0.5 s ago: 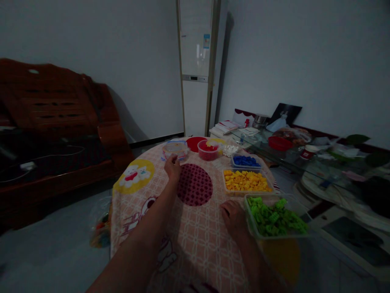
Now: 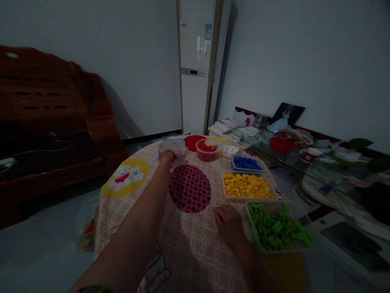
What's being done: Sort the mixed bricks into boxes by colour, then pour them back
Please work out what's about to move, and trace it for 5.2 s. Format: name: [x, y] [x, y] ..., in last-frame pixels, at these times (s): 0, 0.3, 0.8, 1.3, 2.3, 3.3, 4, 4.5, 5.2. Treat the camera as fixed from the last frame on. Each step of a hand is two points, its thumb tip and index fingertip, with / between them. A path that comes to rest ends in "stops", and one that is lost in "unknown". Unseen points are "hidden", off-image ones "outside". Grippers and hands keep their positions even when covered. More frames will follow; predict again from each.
clear box of white bricks: [230, 151] [230, 151] [230, 151] [230, 151] [230, 151] [230, 151] [230, 151] [222, 151] [209, 175]
small clear lid: hidden [172, 147] [176, 146] [212, 145] [231, 144] [231, 144] [231, 147] [223, 147] [210, 170]
round tub of red bricks: [207, 150] [207, 150] [207, 150] [207, 150] [207, 150] [198, 146] stops
left hand: [175, 153]/[172, 149] [173, 150]/[171, 149] [177, 149]/[175, 144] [203, 150]/[203, 142] [238, 150]/[238, 149] [213, 147]/[215, 146] [227, 152]/[230, 152] [218, 156]/[222, 156] [203, 187]/[207, 189]
right hand: [218, 214]/[214, 217] [217, 214]/[214, 216] [217, 214]/[214, 216] [216, 213]/[214, 217] [216, 211]/[211, 209] [215, 210]/[214, 216] [214, 211]/[212, 214] [214, 211]/[213, 216] [220, 175]/[222, 166]

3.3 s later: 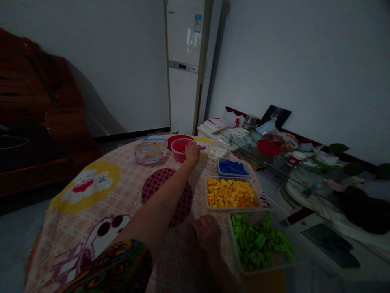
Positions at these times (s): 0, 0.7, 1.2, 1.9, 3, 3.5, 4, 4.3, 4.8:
clear box of white bricks: [218, 151] [217, 153] [208, 154] [188, 186] [186, 185] [187, 185] [186, 185] [187, 185] [187, 181]
small clear lid: [218, 147] [218, 150] [209, 150] [191, 177] [189, 180] [190, 180] [189, 181] [190, 180] [190, 177]
left hand: [198, 149]/[201, 148] [214, 155]/[216, 155] [203, 159]/[208, 160] [183, 197]/[189, 198] [179, 166]/[181, 164] [180, 168]/[181, 164] [179, 168]/[181, 165] [179, 173]/[181, 166] [178, 175]/[179, 165]
right hand: [196, 222]/[195, 228] [194, 224]/[193, 226] [195, 224]/[194, 230] [203, 182]/[206, 172] [203, 175]/[202, 169] [204, 177]/[203, 172] [204, 181]/[201, 173] [204, 181]/[201, 173] [204, 178]/[202, 172]

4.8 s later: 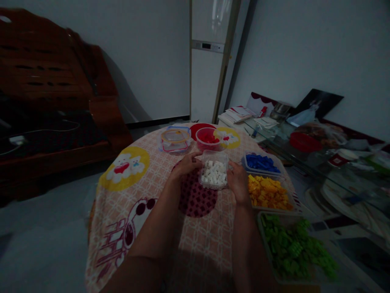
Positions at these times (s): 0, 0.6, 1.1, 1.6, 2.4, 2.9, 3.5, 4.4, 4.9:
left hand: [203, 165]/[203, 154] [206, 171]/[205, 154] [206, 173]/[205, 156] [205, 174]/[205, 156] [201, 172]/[201, 155] [202, 173]/[204, 155] [204, 165]/[206, 155] [214, 146]/[212, 149] [206, 165]/[207, 162]
right hand: [229, 170]/[227, 164] [232, 169]/[231, 163] [232, 168]/[231, 163] [231, 168]/[230, 163] [223, 173]/[224, 161] [225, 166]/[226, 157] [221, 165]/[225, 158] stops

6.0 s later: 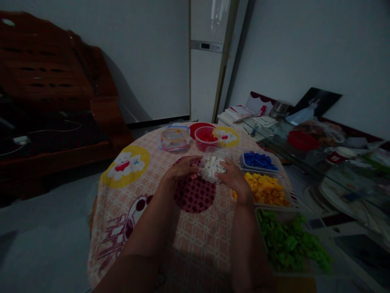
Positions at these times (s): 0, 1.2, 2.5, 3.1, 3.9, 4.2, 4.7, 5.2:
clear box of white bricks: [213, 168] [224, 155] [232, 142] stops
small clear lid: [213, 164] [225, 152] [233, 139] stops
round tub of red bricks: [207, 138] [207, 138] [212, 157] [207, 163] [207, 163] [207, 163] [207, 164] [209, 166]
round orange-rimmed lid: [175, 137] [175, 137] [175, 137] [175, 137] [174, 134] [168, 133] [206, 147] [209, 158]
left hand: [202, 171]/[204, 158] [219, 166]/[219, 167] [209, 160]/[206, 166] [171, 142]/[164, 135] [167, 135]/[164, 132] [156, 130]/[151, 126] [193, 144]/[189, 139] [195, 156]/[193, 152]
right hand: [216, 175]/[218, 164] [218, 163]/[217, 166] [226, 162]/[222, 165] [227, 163]/[224, 164] [227, 163]/[224, 164] [228, 162]/[225, 164] [232, 159]/[228, 156] [227, 164]/[224, 161]

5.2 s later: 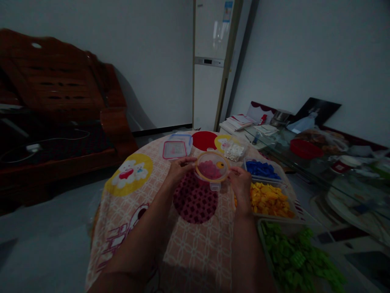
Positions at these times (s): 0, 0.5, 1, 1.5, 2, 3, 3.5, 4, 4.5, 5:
round tub of red bricks: [211, 174] [210, 173] [209, 172] [210, 172] [209, 173] [209, 173] [210, 172] [212, 166] [226, 162] [225, 163]
round orange-rimmed lid: [212, 167] [210, 167] [209, 166] [210, 166] [209, 166] [209, 167] [209, 167] [212, 161] [227, 157] [226, 157]
left hand: [198, 165]/[196, 160] [196, 163]/[194, 159] [196, 163]/[195, 160] [194, 163]/[191, 159] [194, 164]/[192, 161] [214, 154]/[214, 157] [214, 154]/[212, 159] [199, 155]/[198, 159] [214, 160]/[211, 155] [200, 175]/[203, 171]
right hand: [229, 172]/[227, 170] [228, 172]/[226, 169] [229, 170]/[228, 162] [227, 169]/[223, 165] [225, 170]/[222, 168] [211, 184]/[216, 163] [213, 183]/[217, 163] [218, 177]/[221, 162] [230, 173]/[234, 161] [235, 172]/[232, 169]

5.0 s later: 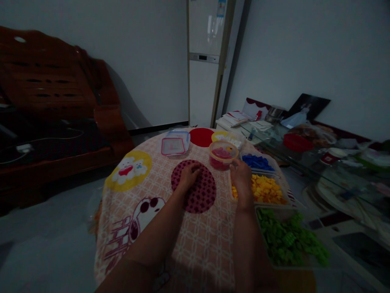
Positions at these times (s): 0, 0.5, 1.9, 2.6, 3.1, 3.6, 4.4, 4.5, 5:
clear box of blue bricks: [257, 164] [257, 164] [258, 164] [257, 144] [205, 184] [204, 187] stops
rectangular red-rimmed lid: [173, 146] [173, 146] [173, 146] [173, 146] [173, 147] [170, 149] [183, 148] [193, 153] [210, 165]
left hand: [199, 170]/[201, 166] [198, 167]/[200, 164] [180, 160]/[177, 152] [181, 159]/[178, 152] [180, 159]/[178, 152] [173, 157]/[174, 157] [160, 155]/[159, 152] [164, 155]/[165, 152] [174, 145]/[180, 142]
right hand: [232, 165]/[229, 163] [224, 184]/[219, 182] [246, 164]/[244, 164] [253, 155]/[252, 155] [215, 205]/[213, 210] [214, 203]/[214, 202] [226, 183]/[224, 175] [226, 178]/[229, 165] [221, 184]/[221, 186]

